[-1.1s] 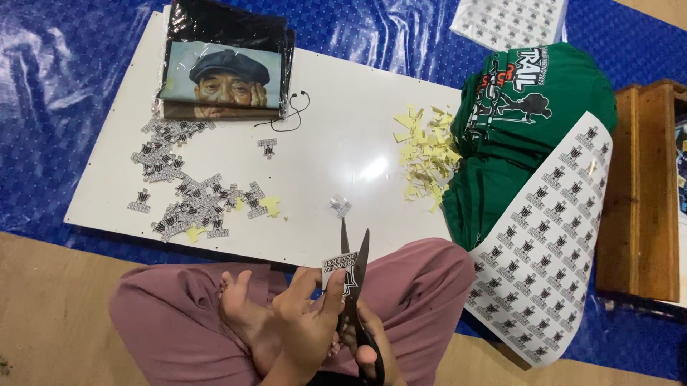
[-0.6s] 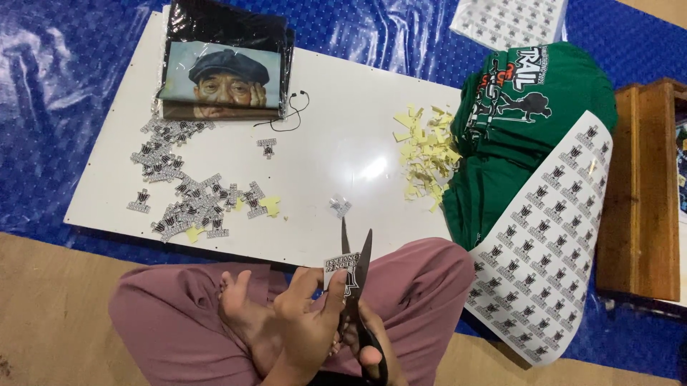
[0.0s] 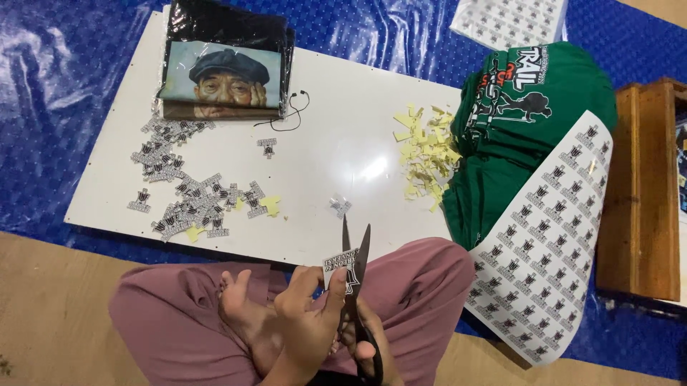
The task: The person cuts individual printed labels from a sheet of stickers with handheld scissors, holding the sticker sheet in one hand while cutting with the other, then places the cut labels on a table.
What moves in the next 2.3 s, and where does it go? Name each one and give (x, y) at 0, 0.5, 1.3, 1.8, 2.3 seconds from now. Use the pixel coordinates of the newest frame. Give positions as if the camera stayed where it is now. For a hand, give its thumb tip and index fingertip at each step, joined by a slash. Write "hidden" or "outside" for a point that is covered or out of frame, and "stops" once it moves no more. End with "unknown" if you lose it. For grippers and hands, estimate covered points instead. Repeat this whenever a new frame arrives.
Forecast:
black scissors: (352, 297) (352, 296) (361, 297) (344, 312) (356, 305)
small printed sticker label: (340, 270) (340, 268) (353, 267) (327, 258) (359, 266)
left hand: (341, 272)/(332, 293) (340, 273)/(330, 295) (334, 274)/(335, 281) (309, 266)/(314, 274) (340, 279)/(339, 284)
right hand: (373, 352)/(329, 287) (369, 349)/(328, 288) (380, 343)/(332, 293) (364, 369)/(321, 289) (376, 360)/(346, 284)

